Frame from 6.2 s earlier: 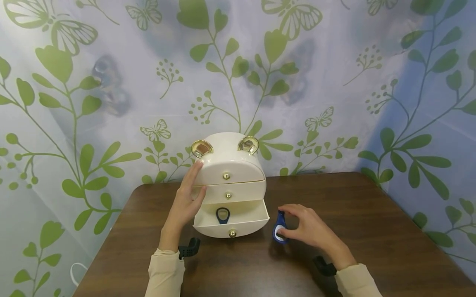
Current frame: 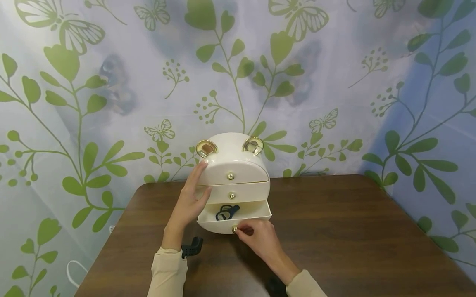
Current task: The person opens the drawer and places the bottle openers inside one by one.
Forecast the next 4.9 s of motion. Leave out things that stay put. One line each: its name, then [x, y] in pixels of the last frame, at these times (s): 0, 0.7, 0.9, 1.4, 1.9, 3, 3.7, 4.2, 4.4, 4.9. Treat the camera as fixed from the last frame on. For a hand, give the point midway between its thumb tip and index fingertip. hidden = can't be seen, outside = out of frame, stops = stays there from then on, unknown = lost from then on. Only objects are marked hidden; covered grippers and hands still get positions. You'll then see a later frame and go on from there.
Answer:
cream bottom drawer with gold knob: [234, 222] [234, 216] [234, 216] [234, 214] [234, 213] [235, 212] [236, 209] stops
right hand: [240, 232] [239, 224] [239, 223] [239, 220] [238, 217] [243, 214] [242, 212] stops

